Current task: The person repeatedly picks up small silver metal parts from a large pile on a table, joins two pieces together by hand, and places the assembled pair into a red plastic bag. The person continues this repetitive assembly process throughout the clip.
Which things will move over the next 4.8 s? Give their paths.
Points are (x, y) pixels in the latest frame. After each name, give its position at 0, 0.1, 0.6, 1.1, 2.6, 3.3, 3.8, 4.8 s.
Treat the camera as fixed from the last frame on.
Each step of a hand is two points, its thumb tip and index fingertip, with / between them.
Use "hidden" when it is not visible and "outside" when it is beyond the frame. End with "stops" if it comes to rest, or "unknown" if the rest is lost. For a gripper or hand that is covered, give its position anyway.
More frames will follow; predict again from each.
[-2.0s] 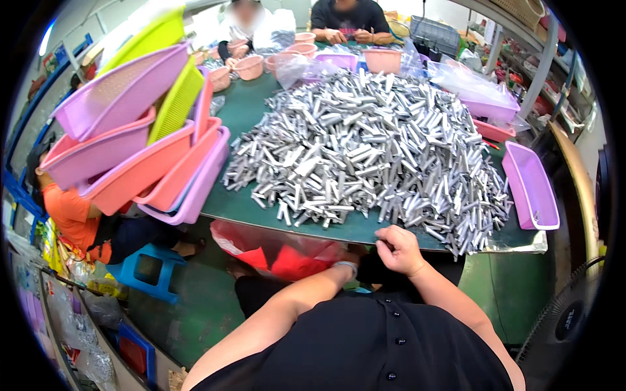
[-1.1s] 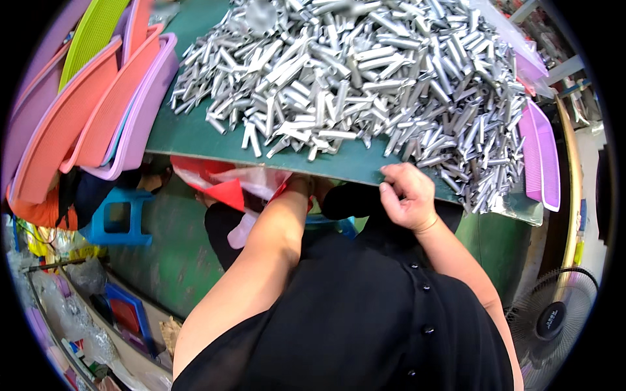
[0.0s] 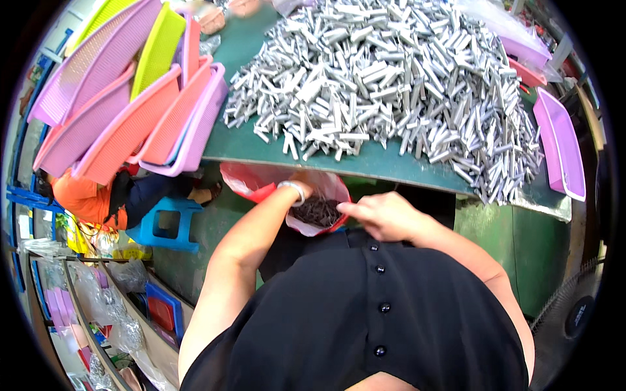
red plastic bag with white lining: (293, 195) (287, 198) (292, 192) (282, 203) (296, 195) (300, 208) (294, 184) (294, 184)
left hand: (314, 190)/(307, 182) (304, 192)/(298, 174) (294, 235)/(292, 208) (285, 235)/(289, 231) (269, 231)/(276, 205) (289, 253)/(291, 252) (334, 185)/(337, 178) (331, 149)/(336, 158)
right hand: (365, 218)/(345, 202) (355, 220)/(334, 199) (358, 186)/(359, 176) (328, 178)/(326, 167) (357, 209)/(359, 200) (366, 240)/(368, 235) (363, 152)/(363, 139) (381, 150)/(378, 145)

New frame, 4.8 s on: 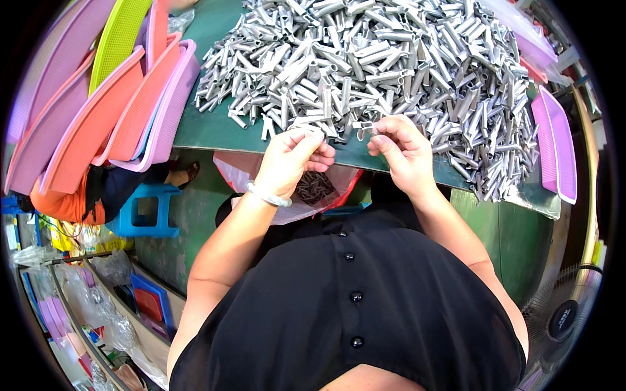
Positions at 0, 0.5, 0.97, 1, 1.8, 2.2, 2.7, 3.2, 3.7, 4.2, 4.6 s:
small silver metal tube: (313, 132) (346, 154) (321, 143) (317, 141) (316, 140) (311, 154) (298, 168) (305, 168) (317, 178) (306, 183) (293, 191)
small silver metal tube: (365, 127) (355, 157) (327, 144) (324, 142) (323, 141) (319, 160) (305, 167) (312, 166) (328, 173) (319, 176) (301, 184)
small silver metal tube: hidden hidden hidden hidden (341, 134) (336, 154) (321, 156) (318, 157) (333, 170) (325, 172) (305, 181)
small silver metal tube: hidden hidden hidden hidden hidden hidden hidden (361, 132) (356, 162) (339, 165) (314, 176)
left hand: (318, 136)/(324, 145) (354, 161)/(355, 145) (334, 154)/(331, 141) (332, 153)/(328, 139) (329, 151)/(327, 138) (328, 168)/(327, 144) (329, 162)/(328, 160) (336, 170)/(332, 146) (350, 174)/(350, 147) (343, 179)/(333, 162) (316, 190)/(304, 177)
right hand: (376, 139)/(373, 133) (361, 154)/(360, 143) (338, 119)/(347, 102) (332, 115)/(343, 98) (348, 138)/(348, 125) (342, 161)/(343, 152) (347, 109)/(350, 89) (377, 126)/(366, 130) (355, 151)/(352, 169) (344, 158)/(337, 175) (343, 153)/(352, 135)

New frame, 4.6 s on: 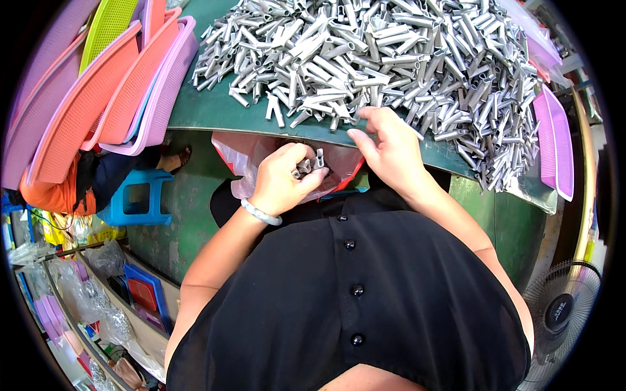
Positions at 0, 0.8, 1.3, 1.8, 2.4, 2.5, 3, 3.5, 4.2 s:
small silver metal tube: hidden (353, 114) (345, 141) (337, 139) (313, 125) (308, 124) (308, 142) (320, 156) (309, 150)
small silver metal tube: hidden hidden hidden hidden (332, 110) (335, 112) (335, 127) (342, 133) (324, 133)
small silver metal tube: hidden hidden hidden hidden hidden hidden hidden (333, 106) (346, 113)
left hand: (322, 172)/(310, 159) (326, 121)/(329, 110) (329, 143)/(338, 124) (326, 143)/(335, 127) (315, 131)/(316, 123) (315, 130)/(314, 119) (338, 139)/(332, 115) (337, 144)/(331, 129) (325, 139)/(320, 130)
right hand: (353, 135)/(362, 117) (368, 128)/(373, 115) (345, 146)/(350, 134) (350, 134)/(345, 113) (342, 115)/(341, 106) (345, 114)/(343, 108) (350, 120)/(342, 120) (341, 119)/(342, 104) (356, 124)/(358, 109)

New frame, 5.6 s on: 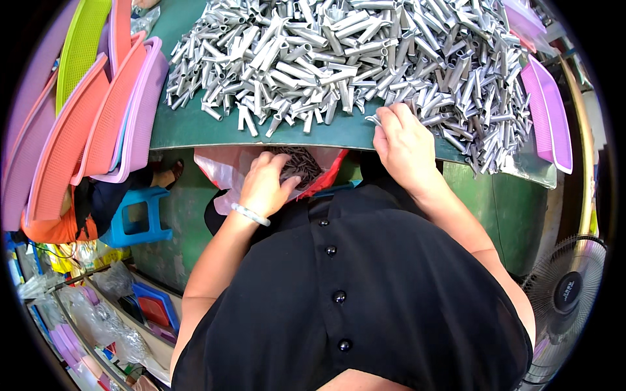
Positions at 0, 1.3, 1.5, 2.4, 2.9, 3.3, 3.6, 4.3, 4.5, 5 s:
small silver metal tube: (374, 120) (333, 139) (330, 135) (325, 132) (322, 135) (319, 136) (318, 137) (323, 136) (329, 140) (330, 147)
small silver metal tube: hidden hidden hidden hidden (330, 113) (337, 122) (342, 121) (567, 109) hidden hidden
left hand: (293, 179)/(287, 162) (330, 145)/(325, 133) (327, 144)/(322, 131) (326, 142)/(319, 128) (322, 142)/(317, 130) (323, 140)/(317, 131) (322, 141)/(315, 130) (326, 141)/(322, 132) (330, 145)/(325, 133) (329, 149)/(319, 145)
right hand: (380, 130)/(381, 112) (345, 107)/(351, 100) (336, 111)/(345, 103) (332, 117)/(343, 102) (333, 120)/(337, 102) (340, 127)/(348, 93) (345, 130)/(348, 95) (561, 104)/(566, 97) (561, 116)/(566, 112) (436, 118)/(436, 107)

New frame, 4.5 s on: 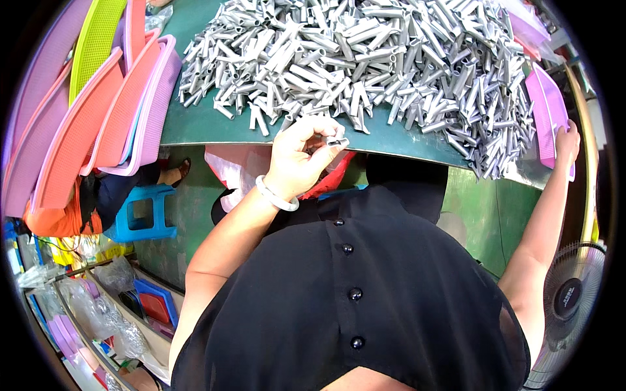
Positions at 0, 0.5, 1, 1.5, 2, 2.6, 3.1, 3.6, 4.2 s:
small silver metal tube: (336, 142) (337, 148) (315, 135) (346, 138) (337, 146) (334, 144) (332, 137) (319, 159) (287, 171)
small silver metal tube: hidden hidden hidden (362, 136) (354, 139) (346, 136) (341, 135) (328, 156) hidden
small silver metal tube: hidden hidden hidden hidden hidden (366, 119) (365, 133) (389, 131) outside
left hand: (337, 147)/(333, 135) (336, 150)/(327, 146) (335, 145)/(321, 127) (351, 144)/(354, 128) (351, 154)/(343, 140) (349, 149)/(335, 140) (347, 146)/(344, 118) (339, 161)/(334, 148) (294, 177)/(287, 168)
right hand: (564, 122)/(569, 118) (439, 123)/(440, 112) (358, 131)/(367, 113) (360, 140)/(365, 127) (357, 116)/(366, 98) (369, 121)/(368, 107) (367, 137)/(366, 127) (391, 140)/(393, 131) unknown

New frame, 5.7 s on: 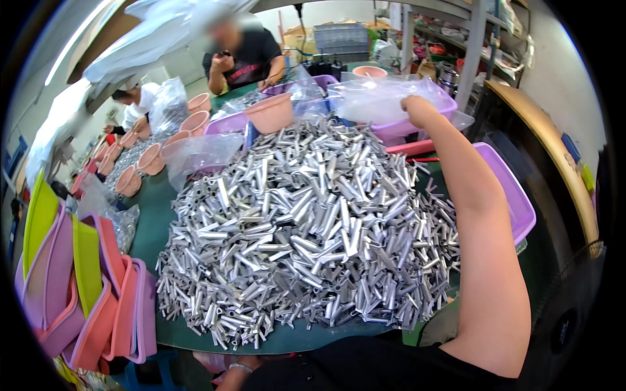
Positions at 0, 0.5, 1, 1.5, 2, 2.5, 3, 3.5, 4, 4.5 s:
small silver metal tube: hidden hidden hidden hidden (266, 286) (268, 312) (270, 316) (252, 311) (255, 342) (253, 328)
small silver metal tube: hidden hidden hidden hidden hidden hidden hidden (264, 297) (280, 326) (264, 314)
left hand: (275, 348)/(269, 339) (275, 356)/(268, 345) (268, 365)/(261, 365) (279, 342)/(280, 338) (270, 305)/(258, 283) (269, 309)/(267, 296) (272, 317)/(266, 304) (267, 316)/(253, 299) (274, 327)/(266, 320) (265, 319)/(264, 308)
right hand: (411, 114)/(405, 109) (409, 129)/(407, 118) (308, 262)/(301, 253) (281, 285)/(270, 273) (283, 284)/(279, 279) (272, 305)/(257, 292) (281, 287)/(272, 283) (273, 295)/(268, 294) (283, 320)/(276, 322) (279, 272)/(274, 260)

